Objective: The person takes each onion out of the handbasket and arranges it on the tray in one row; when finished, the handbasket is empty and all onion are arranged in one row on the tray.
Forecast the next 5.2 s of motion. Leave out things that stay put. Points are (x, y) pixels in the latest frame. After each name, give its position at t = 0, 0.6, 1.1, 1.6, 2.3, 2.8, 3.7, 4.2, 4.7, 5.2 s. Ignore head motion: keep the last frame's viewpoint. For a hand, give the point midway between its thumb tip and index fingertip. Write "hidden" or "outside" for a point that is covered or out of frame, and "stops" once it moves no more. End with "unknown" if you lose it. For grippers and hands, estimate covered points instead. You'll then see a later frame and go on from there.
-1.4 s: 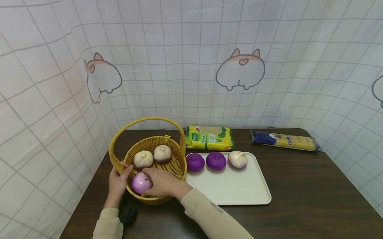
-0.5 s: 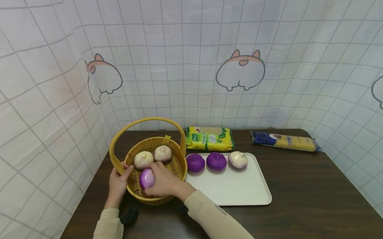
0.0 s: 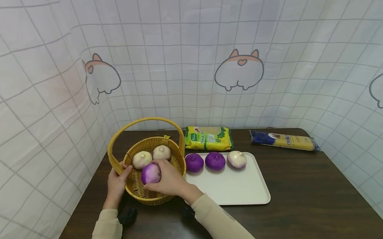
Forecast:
purple onion: (151, 175) (165, 171) (176, 171) (188, 172) (197, 178) stops
right hand: (150, 171) (164, 167) (175, 167) (188, 168) (196, 174) (197, 177) (198, 180) (199, 179) (203, 169) (184, 162)

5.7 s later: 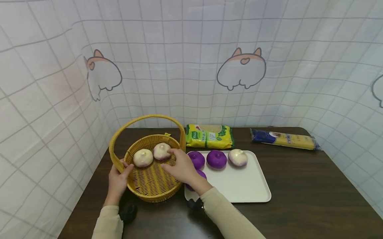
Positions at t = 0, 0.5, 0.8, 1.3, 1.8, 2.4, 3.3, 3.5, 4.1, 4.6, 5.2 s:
white onion with purple base: (162, 151) (162, 152) (162, 151) (159, 157) (159, 160) (158, 162) (162, 165) (166, 167) (176, 167) (189, 166) (204, 168)
right hand: (166, 155) (164, 147) (163, 147) (161, 151) (158, 157) (157, 159) (161, 160) (165, 161) (175, 162) (188, 161) (204, 163)

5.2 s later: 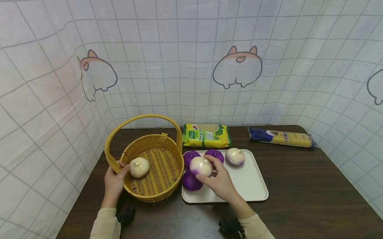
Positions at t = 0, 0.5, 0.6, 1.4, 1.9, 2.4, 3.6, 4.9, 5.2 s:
white onion with purple base: (201, 167) (213, 166) (214, 168) (217, 177) (216, 180) stops
right hand: (200, 163) (211, 162) (212, 163) (214, 172) (213, 176) (212, 176) (220, 164) (160, 168) (151, 168)

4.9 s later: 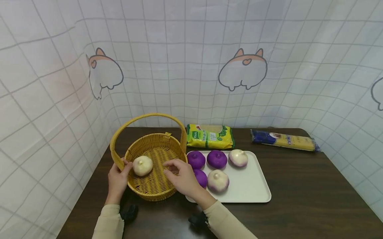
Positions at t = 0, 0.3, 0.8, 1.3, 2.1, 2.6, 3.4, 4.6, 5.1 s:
white onion with purple base: (142, 166) (142, 166) (142, 166) (143, 166) (142, 173) (142, 175) (152, 169) (203, 163) (229, 163)
right hand: (164, 166) (155, 167) (152, 160) (149, 160) (143, 169) (142, 171) (153, 164) (202, 160) (226, 159)

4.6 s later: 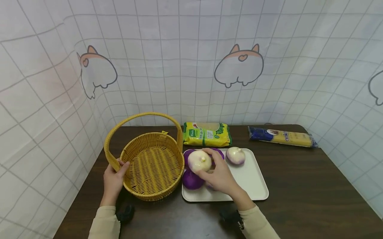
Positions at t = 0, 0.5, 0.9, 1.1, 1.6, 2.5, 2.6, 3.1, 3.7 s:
white onion with purple base: (200, 162) (226, 161) (232, 163) (232, 165) (240, 169) (241, 177) stops
right hand: (198, 159) (224, 157) (230, 159) (230, 160) (238, 164) (238, 172) stops

